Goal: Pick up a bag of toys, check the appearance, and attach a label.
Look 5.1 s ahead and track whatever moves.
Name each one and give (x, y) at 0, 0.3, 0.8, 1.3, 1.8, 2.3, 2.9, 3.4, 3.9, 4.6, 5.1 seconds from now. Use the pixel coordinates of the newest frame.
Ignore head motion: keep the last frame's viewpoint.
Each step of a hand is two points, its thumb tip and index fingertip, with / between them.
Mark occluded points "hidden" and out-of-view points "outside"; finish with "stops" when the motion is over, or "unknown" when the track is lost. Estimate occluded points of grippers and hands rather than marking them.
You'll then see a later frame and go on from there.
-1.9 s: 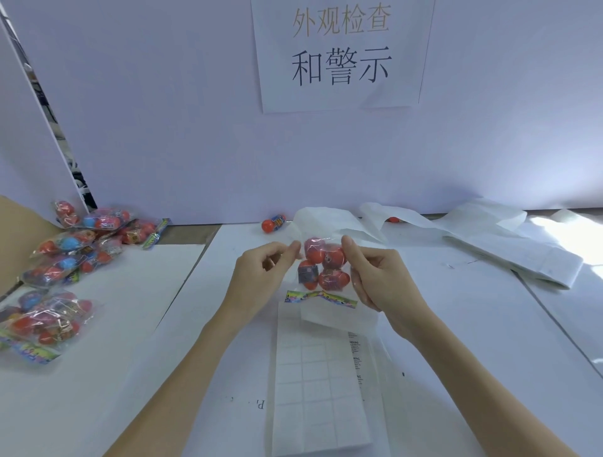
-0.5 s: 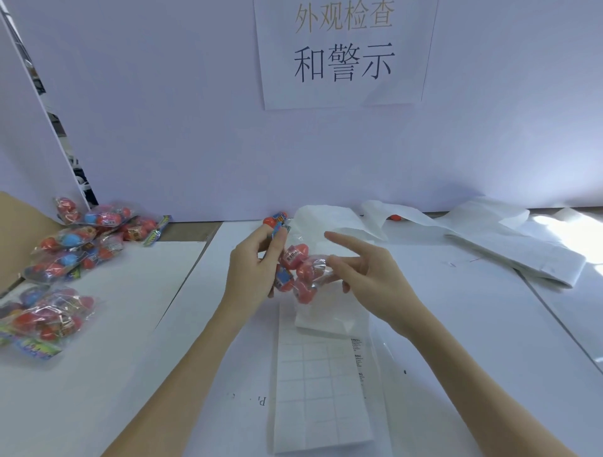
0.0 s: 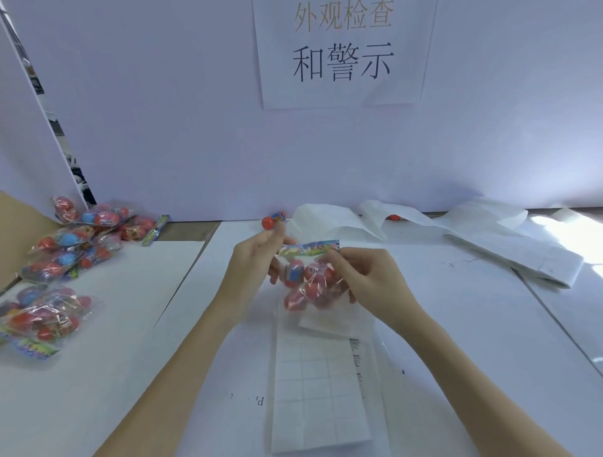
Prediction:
clear bag of red toy eggs with colorful header: (310, 277) (298, 281) (316, 265) (304, 274) (320, 279) (317, 273) (317, 236) (284, 224) (289, 230) (302, 238) (302, 241)
long white strip of labels: (334, 316) (334, 316) (334, 316) (334, 316) (334, 316) (334, 316) (334, 316) (332, 293) (323, 270) (316, 272) (315, 274)
left hand: (282, 223)/(298, 245) (287, 245)/(288, 233) (292, 236)/(302, 250) (289, 236)/(295, 237) (313, 263)/(312, 241) (312, 269)/(315, 244) (313, 246)/(304, 211) (278, 247)/(299, 250) (302, 248)/(299, 259) (309, 251)/(315, 264) (308, 253)/(316, 266)
right hand: (331, 253)/(325, 272) (324, 262)/(316, 284) (333, 249)/(327, 257) (335, 251)/(320, 266) (331, 252)/(326, 259) (329, 255)/(323, 256) (328, 249)/(344, 218) (315, 309)/(320, 297) (330, 257)/(331, 247) (328, 260)/(321, 258) (326, 263)/(313, 257)

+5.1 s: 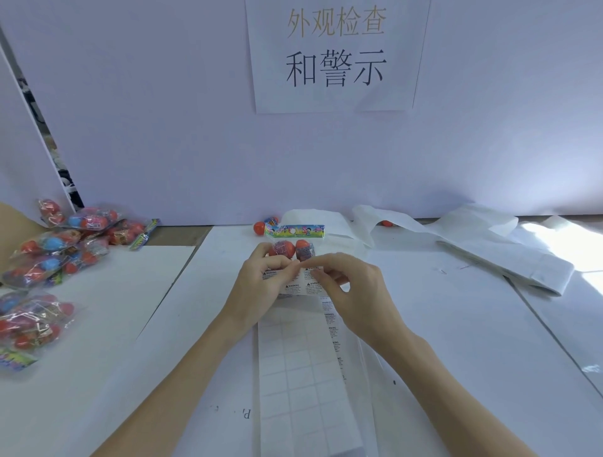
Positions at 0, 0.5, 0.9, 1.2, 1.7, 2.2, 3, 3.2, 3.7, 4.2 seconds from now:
clear bag of red toy eggs with colorful header: (293, 247) (292, 248) (291, 248) (287, 247) (284, 237) (296, 241) (300, 243) (300, 242) (307, 240) hidden
long white strip of labels: (302, 283) (301, 285) (302, 284) (300, 283) (291, 316) stops
left hand: (299, 260)/(307, 273) (294, 259)/(300, 274) (295, 260)/(303, 274) (290, 257)/(295, 274) (285, 250)/(295, 237) (304, 261)/(305, 245) (308, 260)/(300, 241) (309, 261)/(299, 244) (301, 254)/(306, 245) (189, 254)/(164, 244)
right hand: (317, 270)/(304, 264) (317, 272)/(307, 271) (314, 273)/(305, 262) (327, 252)/(320, 249) (327, 256)/(331, 228) (318, 266)/(327, 234) (326, 252)/(313, 266) (316, 250)/(311, 270) (318, 254)/(319, 271) (360, 245)/(328, 218)

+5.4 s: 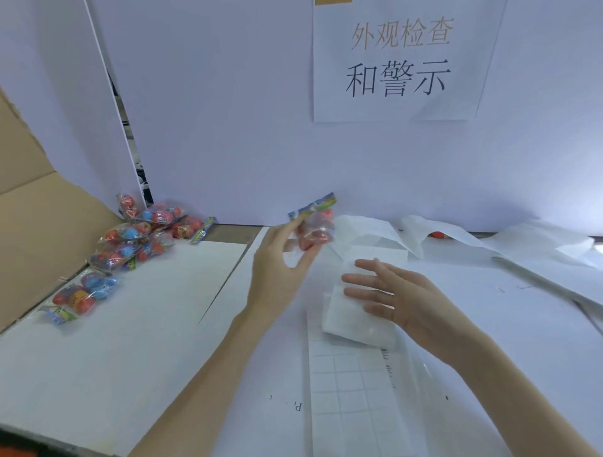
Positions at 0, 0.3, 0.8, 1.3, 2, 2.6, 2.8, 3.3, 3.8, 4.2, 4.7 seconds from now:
clear bag of red and yellow toy eggs: (315, 226) (382, 247) (360, 283) (361, 282) (358, 295) (375, 267) (363, 272) (348, 276) (348, 286) (352, 266) (364, 284)
left hand: (319, 247)/(306, 221) (357, 259)/(346, 237) (328, 241)/(332, 265) (318, 247)/(329, 264) (333, 245)/(339, 252) (347, 249)/(348, 258) (338, 240)/(341, 242) (326, 243)/(319, 248) (332, 245)/(327, 251) (312, 239)/(314, 248) (341, 253)/(342, 266)
right hand: (375, 262)/(354, 263) (387, 256)/(379, 256) (383, 256)/(362, 289) (378, 254)/(355, 260) (380, 255)/(366, 297) (378, 263)/(386, 232) (366, 280)/(376, 245) (371, 264)/(354, 259) (362, 273)/(359, 286) (361, 274)/(363, 259) (384, 262)/(359, 267)

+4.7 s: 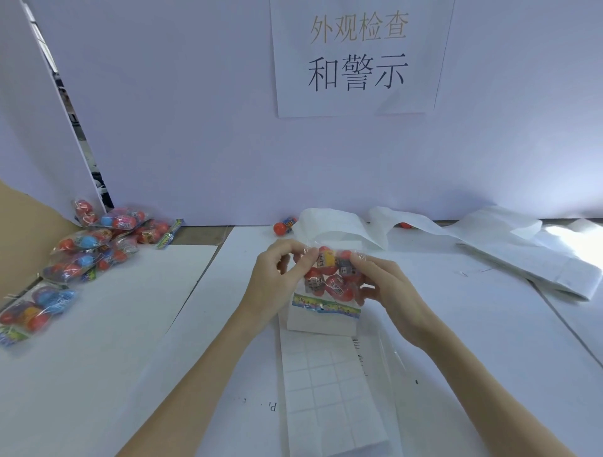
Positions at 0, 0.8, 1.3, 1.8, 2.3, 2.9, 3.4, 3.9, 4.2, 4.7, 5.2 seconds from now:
clear bag of red and yellow toy eggs: (330, 279) (324, 266) (328, 249) (287, 238) (302, 243) (300, 248) (298, 247) (298, 248) (292, 241) (308, 247) (322, 255)
long white strip of labels: (322, 320) (322, 320) (322, 320) (328, 277) (332, 276) (330, 279) (328, 279) (325, 280) (334, 307) stops
left hand: (311, 249)/(312, 261) (310, 252)/(313, 235) (322, 255)/(302, 223) (282, 244)/(293, 239) (323, 266)/(321, 260) (314, 255)/(319, 268) (314, 255)/(316, 265) (313, 255)/(316, 265) (293, 237)/(315, 254) (319, 262)/(323, 225) (334, 270)/(337, 240)
right hand: (353, 255)/(329, 262) (351, 251)/(334, 243) (343, 256)/(351, 260) (330, 301)/(327, 270) (348, 270)/(334, 264) (340, 273)/(325, 263) (341, 273)/(323, 262) (330, 281)/(326, 277) (365, 238)/(365, 236) (344, 270)/(352, 224) (338, 273)/(350, 225)

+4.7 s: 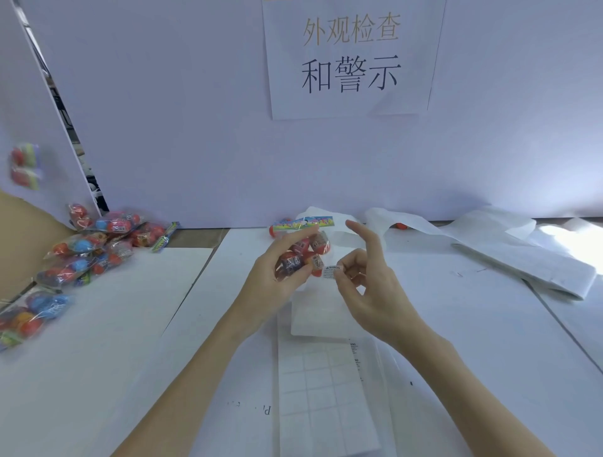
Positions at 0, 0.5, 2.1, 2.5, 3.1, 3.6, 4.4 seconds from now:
clear bag of red and yellow toy eggs: (302, 249) (316, 257) hidden hidden hidden hidden hidden
clear bag of red and dark blue toy eggs: (110, 257) (110, 257) (110, 257) (110, 257) (132, 253) (311, 249) (316, 275)
clear bag of red toy eggs with colorful header: (154, 236) (154, 236) (154, 236) (154, 236) (174, 235) (234, 235) (234, 235)
left hand: (313, 264)/(317, 226) (328, 272)/(331, 242) (253, 230)/(270, 233) (207, 250)/(200, 243) (151, 263)/(159, 260) (309, 250)/(303, 216) (303, 244)/(315, 247)

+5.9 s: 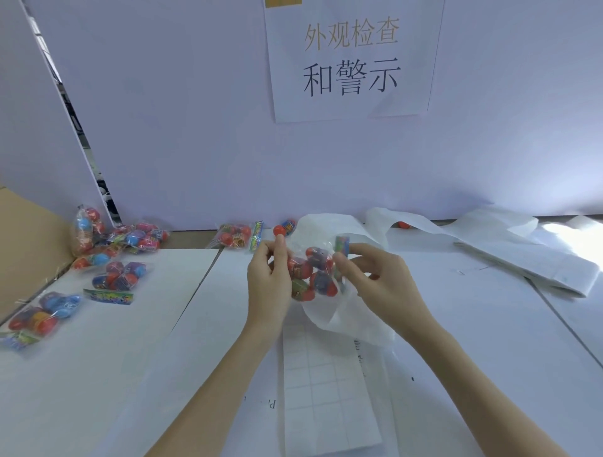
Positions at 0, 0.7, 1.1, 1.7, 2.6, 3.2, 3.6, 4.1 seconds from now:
clear bag of red and dark blue toy eggs: (315, 272) (331, 297) (327, 272) (318, 261) (305, 266) (311, 278) (313, 269) (318, 262)
left hand: (278, 235)/(288, 259) (316, 254)/(330, 255) (295, 238)/(308, 234) (290, 233)/(297, 238) (274, 238)/(275, 244) (303, 243)/(306, 244) (299, 233)/(306, 236) (302, 242)/(307, 240)
right hand: (336, 257)/(332, 255) (362, 242)/(349, 259) (350, 250)/(335, 256) (345, 260)/(341, 264) (326, 271)/(331, 259) (342, 259)/(341, 275) (347, 249)/(338, 265) (346, 262)/(342, 249)

